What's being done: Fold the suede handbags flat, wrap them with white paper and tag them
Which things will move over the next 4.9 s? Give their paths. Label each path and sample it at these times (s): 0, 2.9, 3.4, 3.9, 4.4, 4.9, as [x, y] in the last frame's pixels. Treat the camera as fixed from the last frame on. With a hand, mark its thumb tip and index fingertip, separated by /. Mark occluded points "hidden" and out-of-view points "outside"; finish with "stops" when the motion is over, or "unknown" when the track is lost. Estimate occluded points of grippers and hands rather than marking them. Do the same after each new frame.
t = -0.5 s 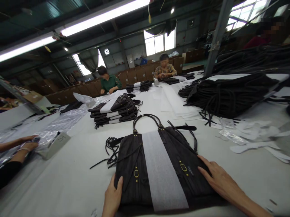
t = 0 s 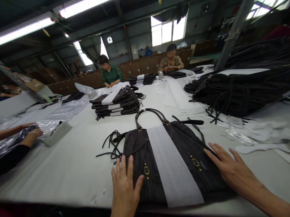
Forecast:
right hand: [218, 163]/[204, 152] [230, 138]/[228, 139] [270, 96]/[260, 100] [218, 109]/[215, 110] [167, 152]/[166, 154] [155, 130]/[154, 134]

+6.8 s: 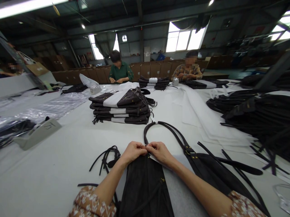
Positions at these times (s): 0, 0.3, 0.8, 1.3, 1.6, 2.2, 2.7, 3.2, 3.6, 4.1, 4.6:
white barcode hang tag: [155, 160] [160, 162] [154, 149] [144, 148] [136, 146] [148, 165] [174, 184] [152, 167] [151, 162] [161, 165] [173, 162]
left hand: [149, 151]/[145, 151] [145, 145]/[142, 147] [144, 144]/[145, 140] [148, 148]/[148, 140] [136, 144]/[135, 136] [148, 167]/[148, 147] [161, 174]/[164, 158] [145, 157]/[140, 159] [146, 158]/[141, 159] [156, 165]/[154, 164] [162, 162]/[161, 165]
right hand: [147, 147]/[147, 151] [151, 146]/[150, 151] [158, 148]/[158, 149] [143, 145]/[147, 148] [149, 136]/[145, 136] [152, 150]/[149, 160] [166, 177]/[157, 162] [175, 173]/[161, 169] [173, 181]/[168, 183] [176, 175]/[172, 179] [173, 179]/[162, 176]

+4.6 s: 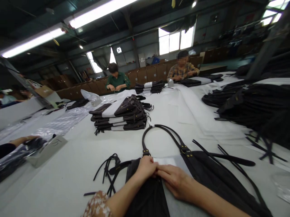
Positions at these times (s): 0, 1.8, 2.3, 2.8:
black suede handbag with white paper band: [179, 196] outside outside outside
white barcode hang tag: [165, 162] [165, 185] [125, 178] [75, 179]
left hand: [157, 163]/[157, 166] outside outside outside
right hand: [166, 178]/[156, 177] outside unknown

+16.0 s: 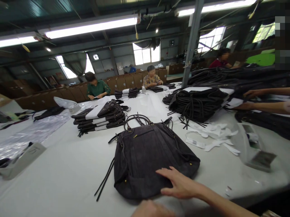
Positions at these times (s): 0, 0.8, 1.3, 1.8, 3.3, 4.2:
black suede handbag: [152, 158] [143, 132] [143, 131] [144, 129] [153, 124] [160, 137]
left hand: [160, 196]/[167, 195] [134, 135]/[129, 131] unknown
right hand: [163, 181]/[155, 166] [140, 116]/[141, 115] [139, 118]/[138, 117] [140, 111]/[140, 111] [142, 123]/[143, 124] [198, 125]/[196, 127]

